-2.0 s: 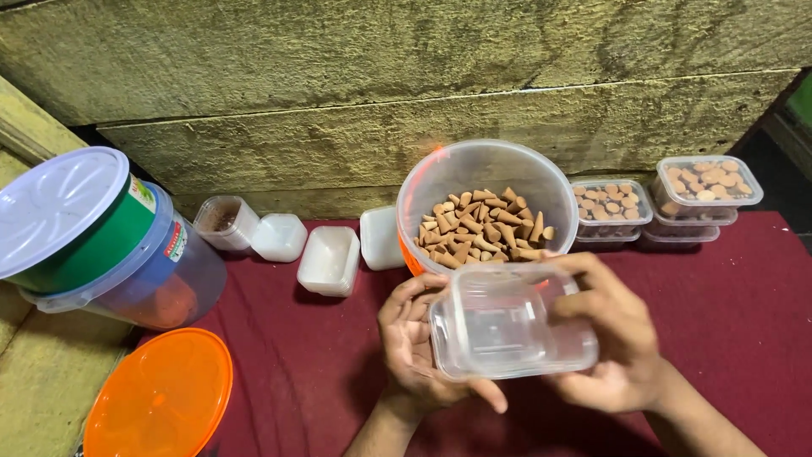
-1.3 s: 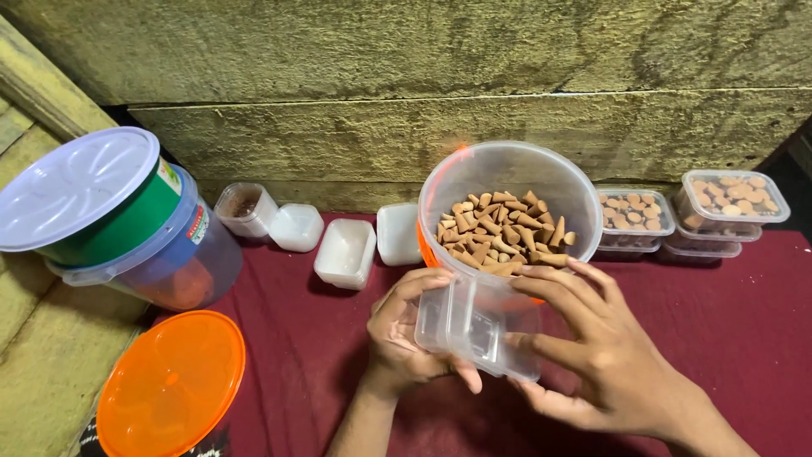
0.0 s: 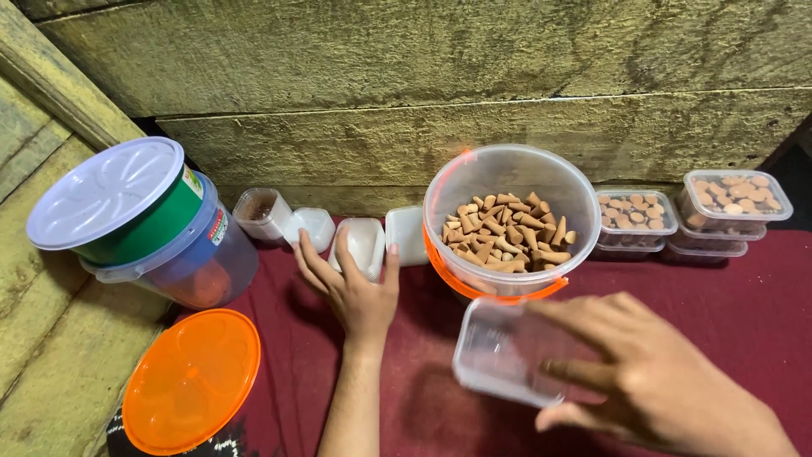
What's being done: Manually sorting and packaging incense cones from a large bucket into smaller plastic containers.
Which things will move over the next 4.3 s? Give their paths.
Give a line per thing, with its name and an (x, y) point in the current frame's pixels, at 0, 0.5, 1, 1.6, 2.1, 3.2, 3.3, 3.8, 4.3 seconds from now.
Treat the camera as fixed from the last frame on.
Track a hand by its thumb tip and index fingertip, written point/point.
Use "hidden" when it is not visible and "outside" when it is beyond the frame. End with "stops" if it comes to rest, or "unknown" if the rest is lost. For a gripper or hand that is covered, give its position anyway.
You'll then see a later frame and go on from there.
clear rectangular plastic container: (510, 353) (461, 431) (466, 435) stops
clear bucket of incense cones with orange handle: (509, 226) (509, 226) (509, 226) (509, 226) (506, 227) (505, 238) (506, 240) (509, 250) (510, 250)
left hand: (396, 250)/(347, 230) (462, 298)/(441, 248) (470, 309)/(443, 244) (431, 262)/(417, 214) (460, 244)/(424, 212) (473, 320)/(421, 228) (474, 322)/(422, 229) (481, 334)/(425, 238) (463, 325)/(407, 230)
right hand: (541, 433)/(532, 373) (498, 444)/(482, 408) (523, 450)/(469, 392) (630, 236)/(615, 209) (583, 243)/(580, 211) (570, 310)/(593, 204) (570, 311)/(593, 206) (561, 289)/(582, 211) (562, 265)/(597, 207)

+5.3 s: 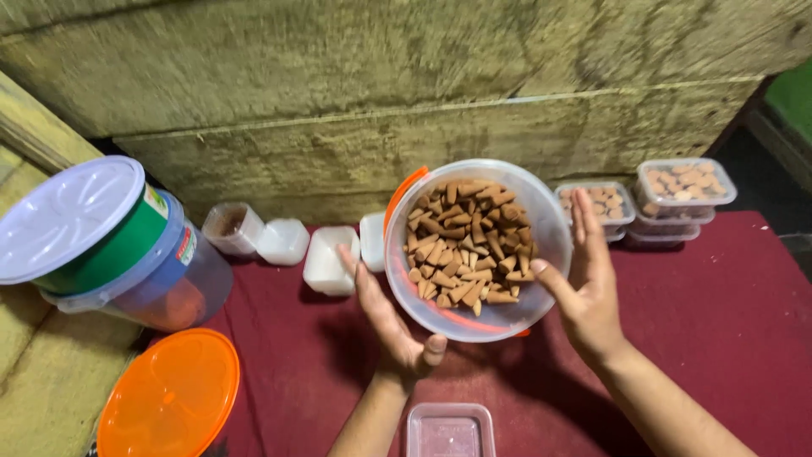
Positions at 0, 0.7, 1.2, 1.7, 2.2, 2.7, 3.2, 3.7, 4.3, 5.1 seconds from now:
clear bucket of incense cones with orange handle: (477, 250) (489, 252) (481, 253) (470, 269) (473, 269) (490, 251) (489, 253) (515, 244) (514, 236) (497, 229)
handful of brown incense cones: hidden hidden hidden hidden hidden hidden hidden (501, 252) (478, 261) (422, 349)
left hand: (444, 339)/(360, 262) (510, 298)/(538, 233) (500, 294)/(519, 251) (493, 312)/(521, 249) (473, 300)/(509, 260) (483, 296)/(520, 270) (484, 279)/(505, 283) (486, 258)/(489, 273) (470, 262)/(508, 263) (440, 354)/(443, 339)
right hand: (535, 262)/(585, 190) (569, 237)/(572, 187) (558, 244)/(565, 190) (547, 247)/(543, 206) (558, 243)/(547, 207) (570, 239)/(565, 199) (573, 241)/(570, 200) (608, 241)/(605, 200) (575, 250)/(597, 201) (570, 252)/(567, 213)

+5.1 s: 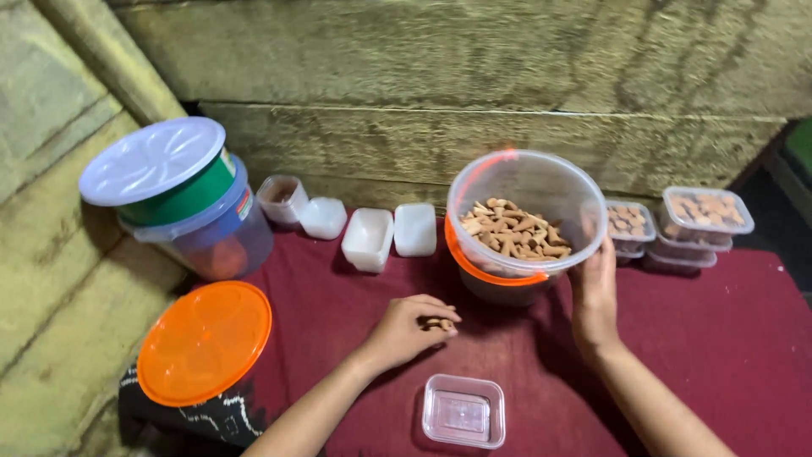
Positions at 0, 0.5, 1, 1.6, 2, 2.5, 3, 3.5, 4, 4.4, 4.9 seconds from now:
handful of brown incense cones: (439, 325) (461, 314) (457, 317) (456, 318) (461, 321) stops
brown incense cone: hidden hidden (478, 326) (487, 330) (441, 380) (437, 397) stops
left hand: (455, 331)/(459, 319) (477, 329)/(481, 316) (463, 325)/(470, 315) (464, 331)/(469, 313) (469, 330)/(472, 319) (469, 331)/(471, 320) (471, 331)/(471, 322) (472, 332)/(474, 319) stops
right hand: (587, 248)/(588, 218) (559, 303)/(576, 285) (494, 332)/(490, 312) (498, 337)/(497, 329) (445, 386)/(444, 377) (453, 403)/(446, 398) (460, 383)/(457, 376) (470, 382)/(469, 373) (477, 367)/(480, 360) (476, 367)/(477, 359) (474, 375)/(474, 369)

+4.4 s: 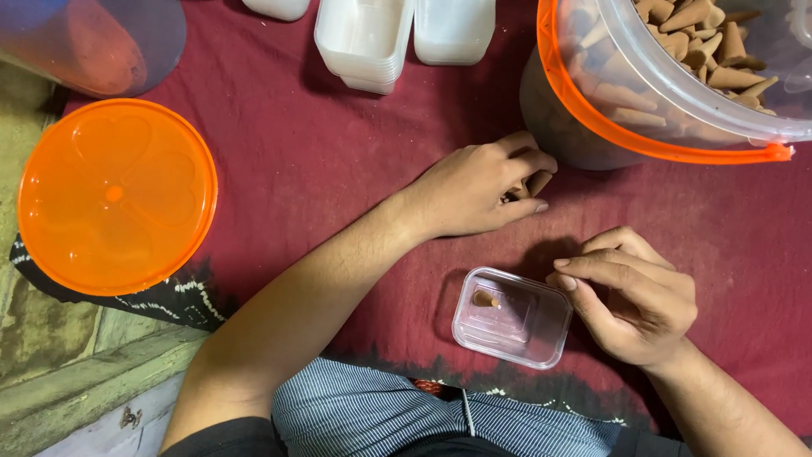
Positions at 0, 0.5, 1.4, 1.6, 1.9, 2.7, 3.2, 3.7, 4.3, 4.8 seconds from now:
handful of brown incense cones: (523, 189) (528, 190) (529, 191) (528, 193) (523, 190) (502, 171) (506, 174) (506, 175) (519, 192) (520, 209)
brown incense cone: hidden hidden hidden hidden hidden (580, 243) (507, 314) (506, 309) (501, 305) (501, 305)
left hand: (548, 208)/(544, 187) (548, 210)/(548, 183) (548, 209)/(552, 182) (543, 216)/(550, 189) (546, 212)/(555, 190) (534, 179)/(527, 171) (532, 180)/(526, 171) (530, 183)/(526, 172) (551, 193)/(554, 184) (543, 206)/(561, 184)
right hand: (560, 274)/(564, 262) (553, 283)/(557, 277) (555, 285)/(558, 278) (594, 272)/(599, 266) (606, 218)/(611, 211) (568, 258)/(590, 247) (523, 327)/(524, 311) (524, 327)/(505, 309) (549, 245)/(578, 215) (543, 232)/(562, 213)

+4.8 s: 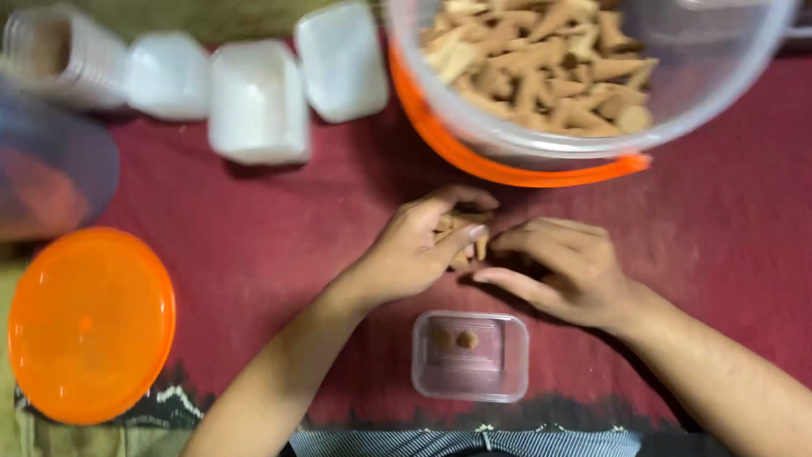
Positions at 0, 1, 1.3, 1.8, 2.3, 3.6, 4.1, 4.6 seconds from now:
brown incense cone: hidden (492, 232) (494, 233) (493, 232) (495, 227) (496, 240) (499, 247) (505, 246)
left hand: (481, 232)/(494, 205) (479, 229)/(480, 222) (491, 246)/(482, 222) (495, 235)/(493, 220) (493, 232)/(490, 217) (503, 257)/(497, 233) (503, 255)/(502, 225) (499, 262)/(496, 235)
right hand: (474, 269)/(486, 246) (511, 233)/(507, 232) (513, 229)/(509, 226) (510, 230)/(510, 226) (509, 230)/(511, 224) (503, 240)/(510, 236) (503, 249)/(507, 241) (504, 249)/(501, 236)

